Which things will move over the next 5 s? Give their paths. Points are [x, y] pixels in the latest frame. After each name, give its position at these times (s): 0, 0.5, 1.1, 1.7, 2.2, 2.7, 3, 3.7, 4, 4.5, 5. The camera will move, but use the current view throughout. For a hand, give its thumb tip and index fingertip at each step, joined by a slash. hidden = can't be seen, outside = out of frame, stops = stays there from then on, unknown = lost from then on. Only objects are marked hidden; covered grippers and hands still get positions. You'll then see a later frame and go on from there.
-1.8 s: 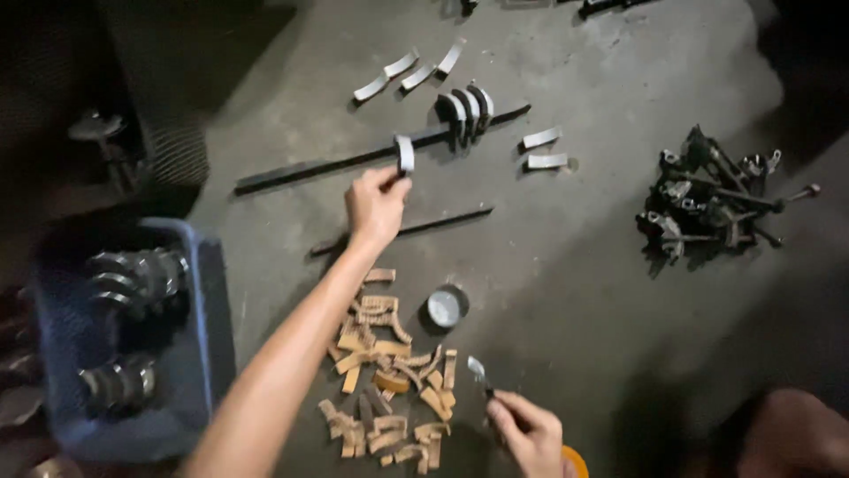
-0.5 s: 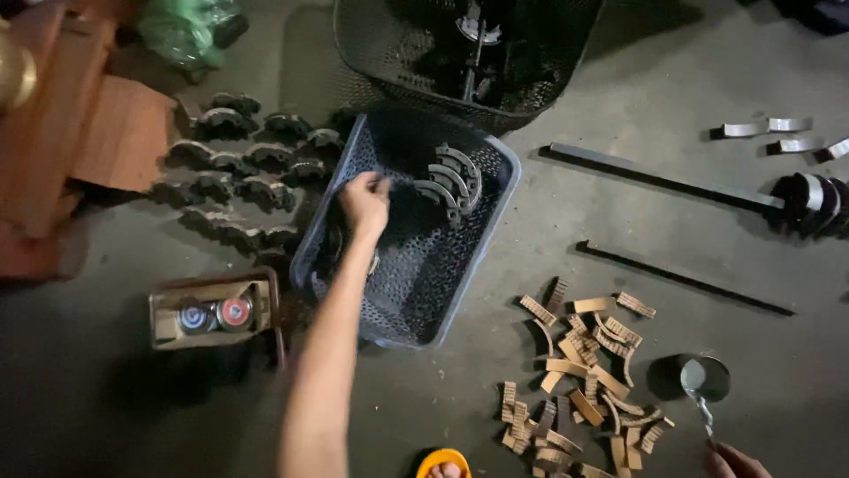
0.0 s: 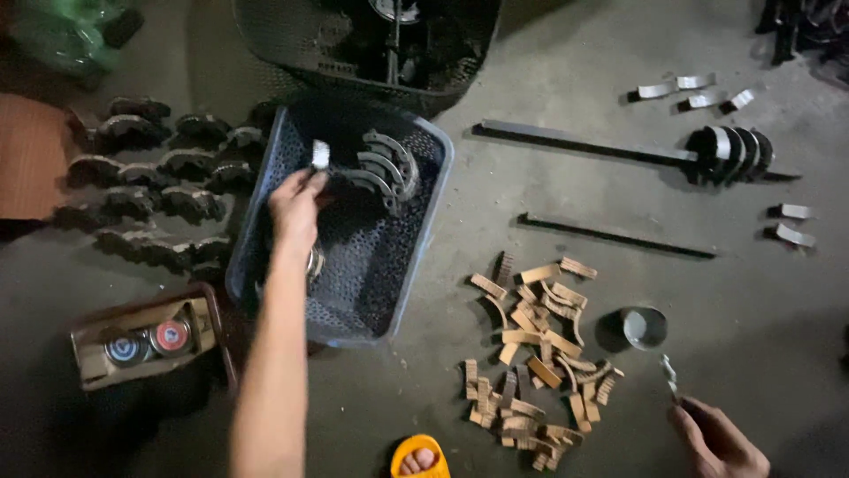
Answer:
small metal glue spatula: [671, 381] [732, 393] outside outside outside [737, 462] [788, 470] [630, 438] [637, 435] [695, 388] [661, 399]
curved metal brake shoe: [320, 158] [645, 394] outside outside outside outside outside [723, 154] [727, 154] [736, 155] [736, 155]
left hand: [321, 182]/[319, 176] [592, 417]/[598, 405] outside outside outside outside outside [691, 180]/[688, 169] [694, 181]/[697, 176] [520, 304]/[525, 293] [495, 312]/[492, 312]
right hand: [678, 416]/[682, 405] [748, 425]/[769, 404] outside outside outside outside outside [640, 464]/[624, 464] [649, 460]/[634, 463] [700, 422]/[696, 409] [671, 433]/[662, 419]

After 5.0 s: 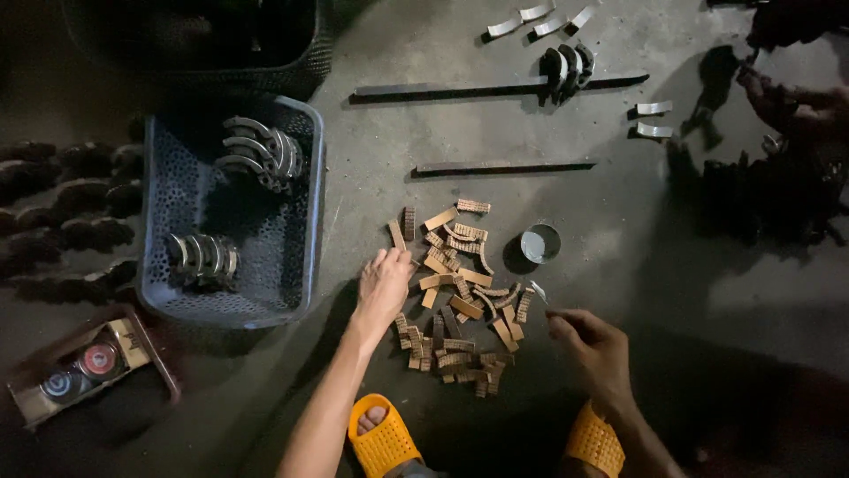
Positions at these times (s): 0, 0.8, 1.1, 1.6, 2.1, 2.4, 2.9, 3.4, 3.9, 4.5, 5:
small metal glue spatula: [544, 299] [548, 295] [503, 299] [521, 283] [517, 282] [572, 261] [526, 252] [532, 270] [538, 287] [522, 292] [515, 283]
curved tan brake lining: hidden [413, 299] [468, 304] [477, 302] [496, 304] [489, 327] [501, 326] [463, 302] [517, 300] [487, 305] [499, 306]
left hand: [406, 268]/[404, 269] [403, 314]/[391, 301] [461, 330]/[436, 317] [477, 326]/[454, 313] [486, 330]/[465, 319] [464, 313]/[464, 285] [498, 330]/[475, 290] [455, 314]/[440, 290] [460, 310]/[454, 290] [484, 323]/[462, 302] [490, 325]/[469, 311]
right hand: [555, 324]/[549, 317] [562, 321]/[553, 319] [525, 324]/[512, 335] [538, 308]/[535, 309] [536, 304]/[533, 298] [572, 299]/[569, 281] [538, 294]/[532, 274] [516, 296]/[514, 303] [553, 316]/[539, 319] [544, 313]/[539, 320] [532, 308]/[527, 302]

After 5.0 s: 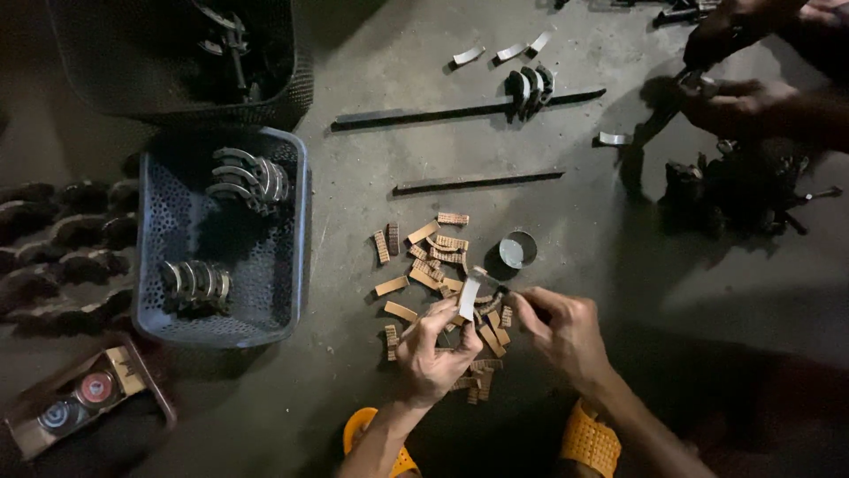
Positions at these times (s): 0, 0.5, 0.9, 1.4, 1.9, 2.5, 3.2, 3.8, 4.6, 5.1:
small metal glue spatula: [495, 284] [508, 326] [503, 348] [541, 243] [495, 238] [495, 259] [488, 275] [541, 230] [492, 233] [470, 289]
curved tan brake lining: [470, 295] [514, 187] [605, 107] [592, 115] stops
curved tan brake lining: hidden hidden hidden hidden hidden [435, 268] [451, 274] [445, 272] [471, 277] [456, 274]
left hand: [474, 323]/[453, 311] [460, 223]/[455, 207] [581, 125]/[577, 119] [469, 226]/[468, 221] [450, 307]/[451, 307] [432, 288]/[415, 272] [453, 307]/[431, 304] [442, 290]/[430, 261] [460, 304]/[451, 282] [454, 304]/[438, 291]
right hand: [512, 305]/[507, 301] [525, 345]/[529, 354] [518, 364]/[515, 364] [550, 264]/[552, 259] [504, 255]/[507, 244] [511, 283]/[504, 269] [510, 304]/[504, 292] [546, 259]/[535, 260] [503, 262]/[493, 255] [485, 298]/[484, 322]

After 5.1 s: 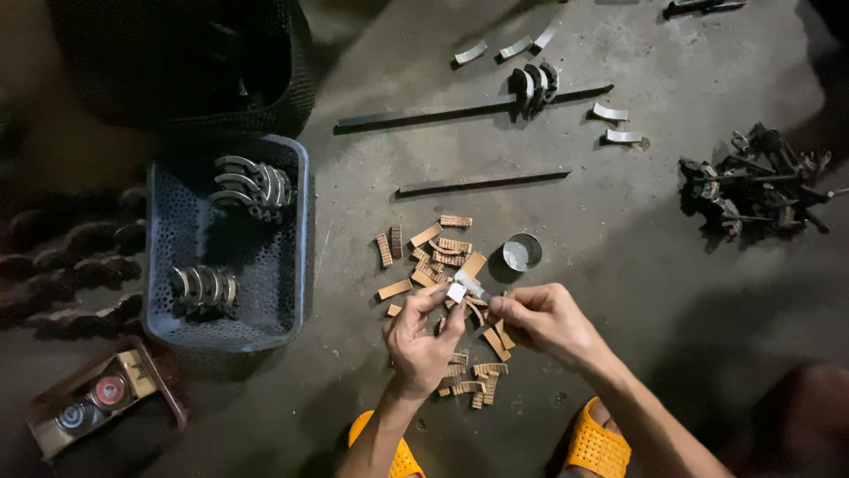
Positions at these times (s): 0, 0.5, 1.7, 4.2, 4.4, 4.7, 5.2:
small metal glue spatula: [480, 292] [493, 292] [476, 299] hidden [533, 328] [553, 264] [537, 262]
curved tan brake lining: [464, 278] [458, 276] [468, 280] [483, 36] [496, 35] stops
left hand: [463, 309]/[446, 296] [457, 309]/[439, 301] [469, 305]/[455, 302] [475, 44]/[472, 40] [483, 45]/[481, 36] [516, 286]/[498, 216] [510, 277]/[516, 227]
right hand: [496, 302]/[495, 326] [514, 307]/[508, 307] [486, 315]/[485, 306] unknown

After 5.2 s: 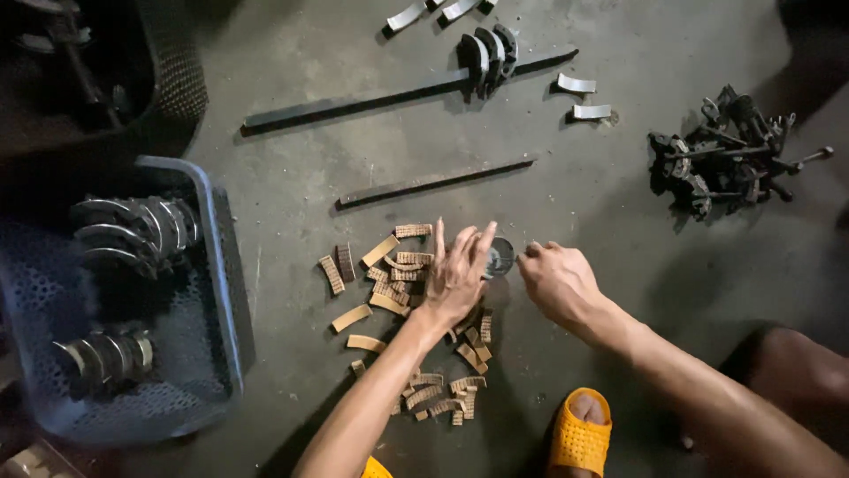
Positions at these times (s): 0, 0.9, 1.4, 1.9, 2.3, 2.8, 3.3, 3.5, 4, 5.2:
small metal glue spatula: [517, 256] [518, 258] [529, 274] [527, 283] [486, 313] [490, 311] [510, 306] [453, 319] [503, 274] [531, 278]
curved tan brake lining: [472, 358] [472, 358] [463, 358] [444, 319] [469, 336] [472, 341] [465, 375] [473, 389] [468, 346] [457, 314]
left hand: [488, 270]/[492, 221] [440, 331]/[442, 328] [450, 365]/[444, 356] [446, 336]/[428, 331] [465, 353]/[444, 351] [471, 358]/[452, 364] [446, 349]/[453, 313] [458, 343]/[473, 313] [459, 365]/[440, 345] [442, 329]/[427, 311]
right hand: [532, 267]/[534, 272] [534, 274]/[539, 269] [536, 284]/[547, 272] [543, 309]/[532, 315] [514, 333]/[507, 342] [516, 334]/[511, 324] [527, 340]/[518, 317] [484, 354]/[470, 336] [526, 314]/[510, 309] [551, 308]/[543, 304]

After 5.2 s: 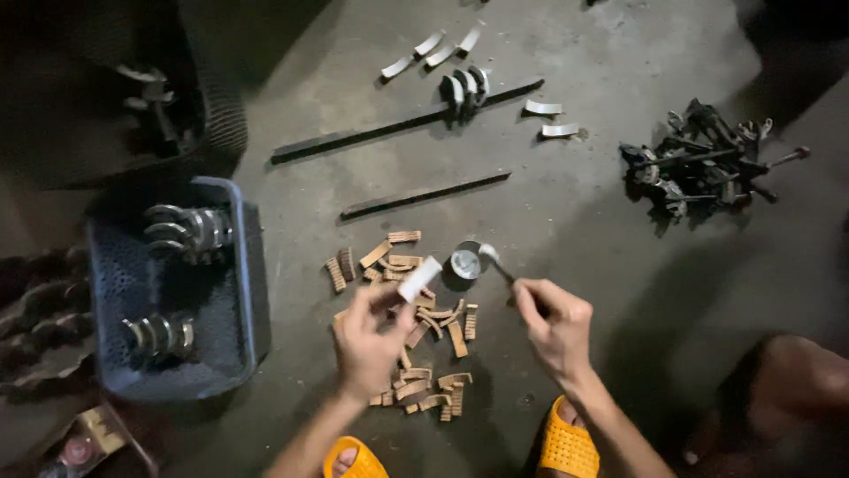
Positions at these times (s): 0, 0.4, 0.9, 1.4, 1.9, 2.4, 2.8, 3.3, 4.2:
small metal glue spatula: [499, 266] [482, 316] [510, 267] [485, 286] [478, 292] [453, 301] [458, 293] [459, 282] [454, 270]
curved tan brake lining: [419, 279] [566, 146] stops
curved tan brake lining: [369, 333] [369, 333] [369, 333] [369, 333] [369, 334] [407, 305] [407, 308] [419, 311] [442, 323]
left hand: [418, 305]/[404, 288] [545, 163]/[546, 150] [437, 228]/[437, 230] [363, 333]/[356, 318] [365, 348]/[362, 335] [422, 333]/[397, 319] [424, 336]/[402, 329] [432, 343]/[412, 336] [439, 346]/[427, 325]
right hand: [517, 292]/[511, 289] [497, 334]/[498, 326] [521, 291]/[525, 279] [496, 298]/[503, 295] [492, 305]/[496, 298] [478, 324]/[469, 334] [479, 315]/[473, 316] [484, 305]/[480, 299] [471, 303]/[463, 295]

